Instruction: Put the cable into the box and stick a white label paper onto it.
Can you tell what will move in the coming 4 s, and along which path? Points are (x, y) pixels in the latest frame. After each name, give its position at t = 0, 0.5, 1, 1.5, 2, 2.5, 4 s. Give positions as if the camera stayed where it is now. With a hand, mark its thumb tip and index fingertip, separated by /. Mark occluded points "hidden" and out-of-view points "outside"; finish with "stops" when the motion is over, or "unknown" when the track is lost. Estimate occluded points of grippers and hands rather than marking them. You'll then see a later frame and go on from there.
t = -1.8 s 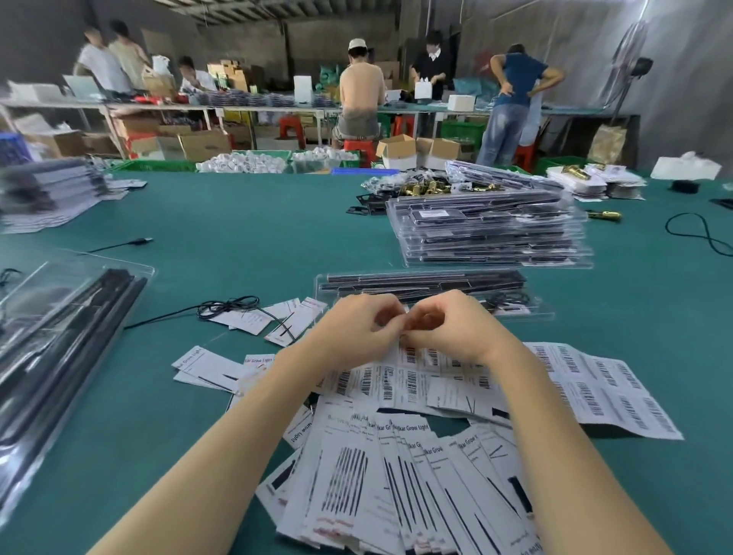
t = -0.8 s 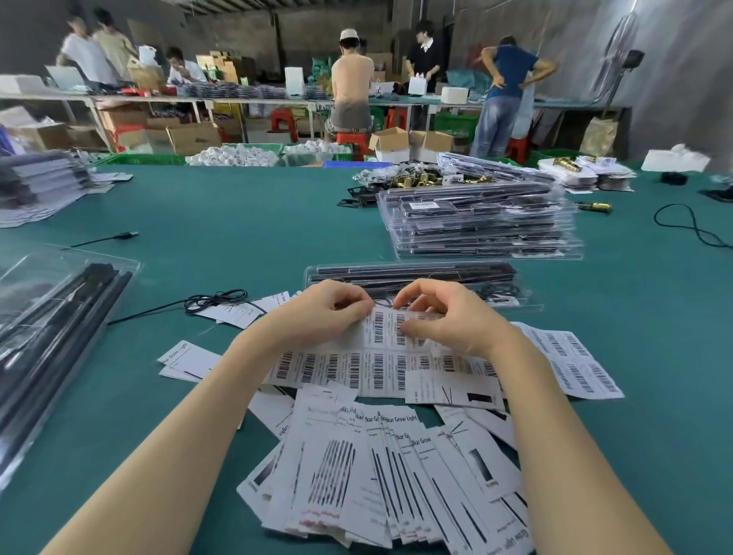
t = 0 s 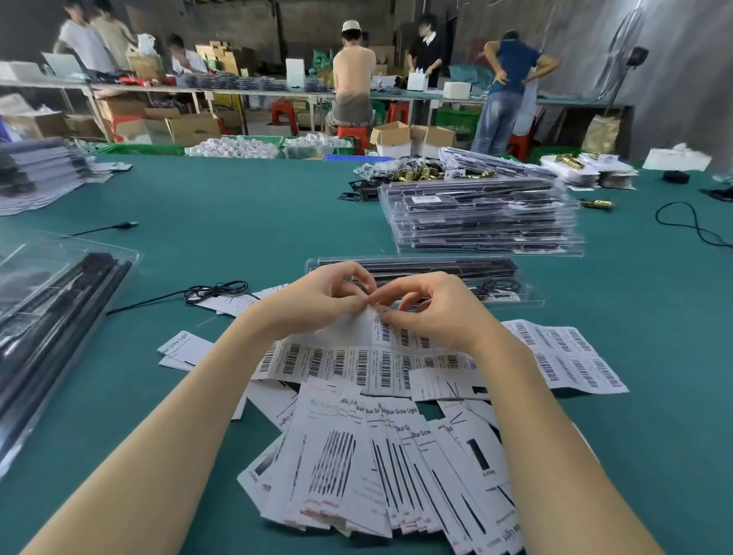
white barcode label: (385, 328) (384, 327) (380, 328) (386, 326) (384, 326) (386, 325) (408, 314)
right hand: (379, 312)/(369, 300) (376, 314)/(376, 302) (378, 312)/(375, 299) (381, 312)/(377, 300) (380, 306)/(380, 298) (379, 304)/(378, 293) (416, 296)/(418, 292)

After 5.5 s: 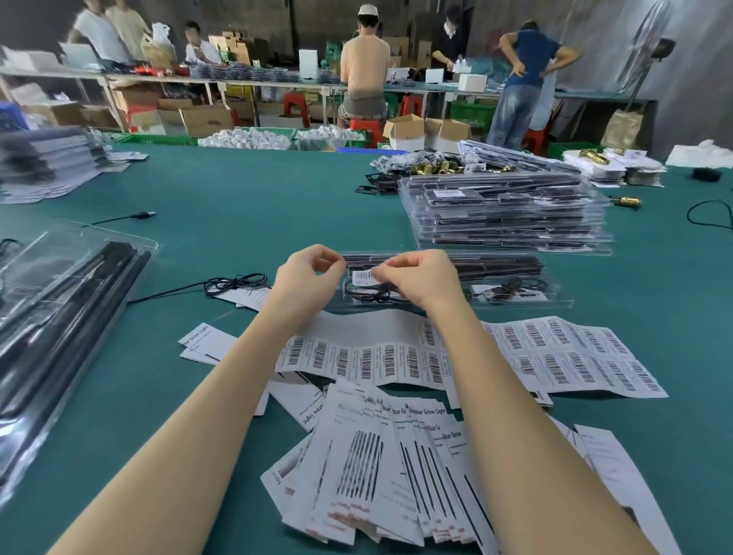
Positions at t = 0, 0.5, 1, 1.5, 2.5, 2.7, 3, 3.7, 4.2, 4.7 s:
white barcode label: (365, 278) (364, 286) (366, 287) (371, 289) (366, 282) (371, 278) (394, 249) (451, 199) (452, 184) (448, 184)
transparent plastic box with black rods: (460, 278) (460, 278) (460, 278) (460, 278) (467, 273) (473, 270) (490, 253) (540, 184) (519, 168) (518, 169)
left hand: (343, 258)/(345, 261) (357, 274)/(351, 271) (358, 284)/(355, 276) (356, 282)/(354, 281) (344, 249)/(326, 264) (354, 236)/(334, 252) (384, 238)/(376, 248) (429, 199)/(427, 199) (434, 175)/(419, 188) (429, 173)/(413, 193)
right hand: (369, 269)/(377, 273) (370, 275)/(377, 275) (373, 278)/(378, 276) (390, 268)/(410, 259) (381, 268)/(381, 304) (379, 265)/(377, 307) (390, 242)/(389, 278) (472, 250)/(441, 260) (464, 253)/(442, 261) (462, 255)/(442, 262)

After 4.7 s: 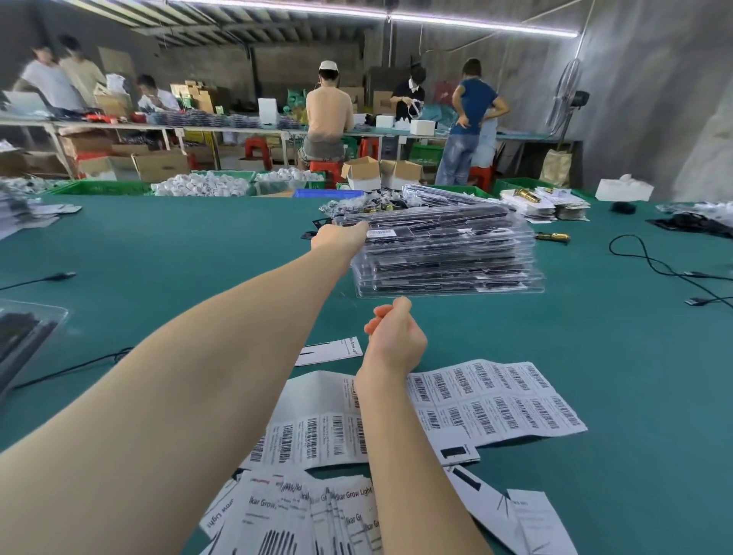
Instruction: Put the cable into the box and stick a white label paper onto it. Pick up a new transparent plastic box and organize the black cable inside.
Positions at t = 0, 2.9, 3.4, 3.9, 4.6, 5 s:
transparent plastic box with black rods: (18, 335) outside outside (86, 356) (287, 321) (328, 347)
right hand: (392, 308)/(370, 317) outside/(1, 398) (63, 360)/(74, 356) (210, 298)/(236, 292) (375, 268)/(359, 270) (377, 282)/(379, 273)

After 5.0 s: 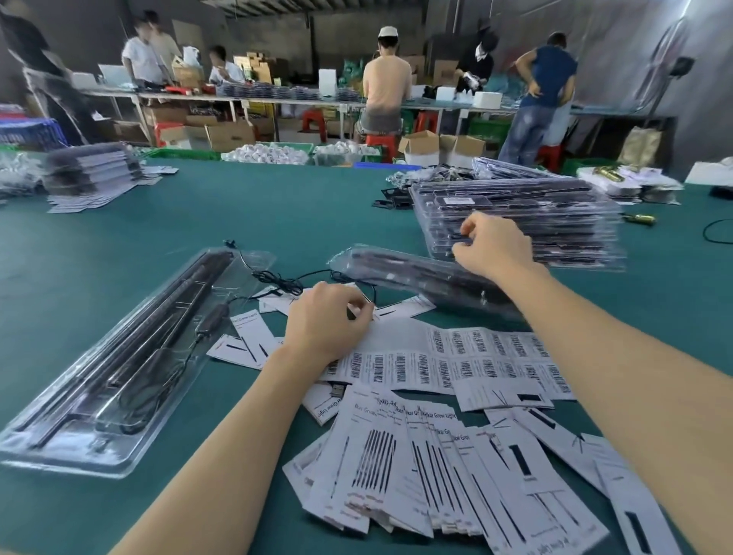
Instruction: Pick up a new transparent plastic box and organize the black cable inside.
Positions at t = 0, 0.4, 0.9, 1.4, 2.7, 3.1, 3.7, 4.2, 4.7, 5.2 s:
transparent plastic box with black rods: (441, 284) (546, 290) stops
black USB cable: (260, 289) (260, 289) (385, 303) (342, 307) (402, 267) (398, 259) (410, 257) (412, 248) (389, 242) (397, 243)
left hand: (367, 299)/(366, 308) (365, 300)/(365, 306) (355, 286)/(335, 315) (308, 299)/(319, 281) (391, 313)/(373, 283) (407, 259)/(411, 279) (409, 258)/(407, 261) (420, 265)/(412, 250) (398, 246)/(388, 248) (401, 248)/(399, 245)
right hand: (458, 245)/(460, 237) (388, 278)/(384, 266) (441, 295)/(429, 285) (418, 294)/(407, 287) (425, 253)/(420, 244) (438, 244)/(415, 230) (416, 246)/(416, 241) (419, 252)/(421, 246) (400, 314)/(404, 322) (445, 284)/(454, 290)

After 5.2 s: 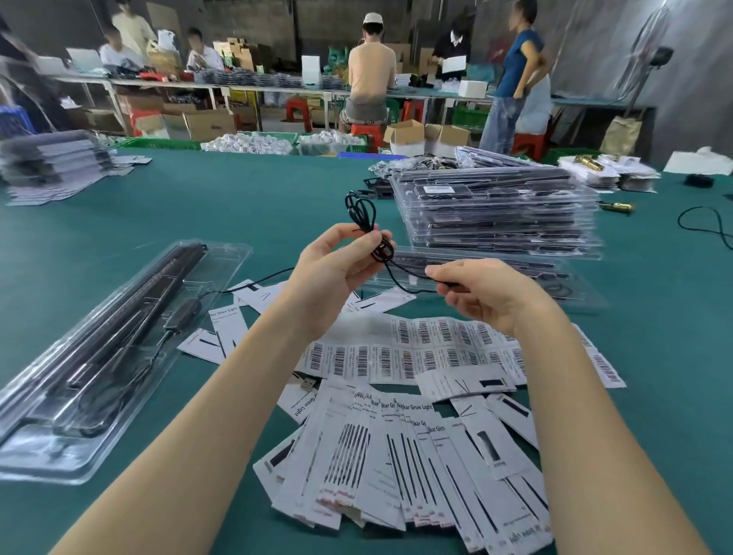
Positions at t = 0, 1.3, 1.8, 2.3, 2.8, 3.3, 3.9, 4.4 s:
black USB cable: (372, 231) (411, 249) (401, 248) (406, 247) (399, 242) (373, 255) (393, 297) (421, 254)
left hand: (376, 237)/(375, 233) (406, 267)/(411, 260) (402, 263)/(389, 258) (385, 235)/(394, 243) (375, 247)/(384, 240) (360, 254)/(367, 251) (374, 287)/(384, 287) (393, 259)/(406, 253)
right hand: (423, 273)/(432, 279) (401, 234)/(402, 230) (423, 240)/(422, 228) (407, 241)/(408, 229) (417, 223)/(401, 229) (388, 270)/(385, 273) (391, 280)/(393, 273) (419, 276)/(406, 275)

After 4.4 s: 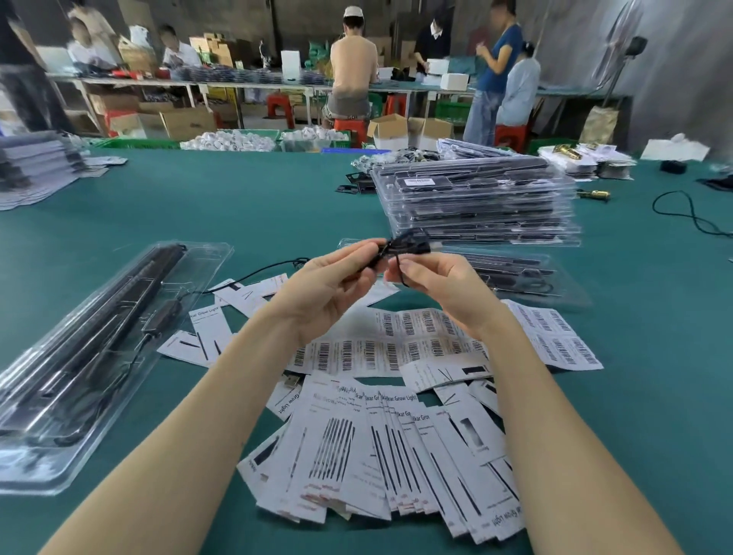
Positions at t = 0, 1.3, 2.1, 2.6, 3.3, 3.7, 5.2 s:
black USB cable: (401, 246) (412, 254) (406, 265) (402, 281) (397, 281) (397, 283) (406, 283)
left hand: (372, 252)/(385, 246) (391, 247)/(405, 251) (396, 265)/(401, 258) (400, 283)/(415, 260) (375, 281)/(386, 271) (378, 281)/(381, 275) (424, 311)/(416, 272)
right hand: (400, 268)/(387, 268) (423, 267)/(414, 261) (405, 280)/(404, 260) (410, 296)/(404, 262) (427, 275)/(425, 281) stops

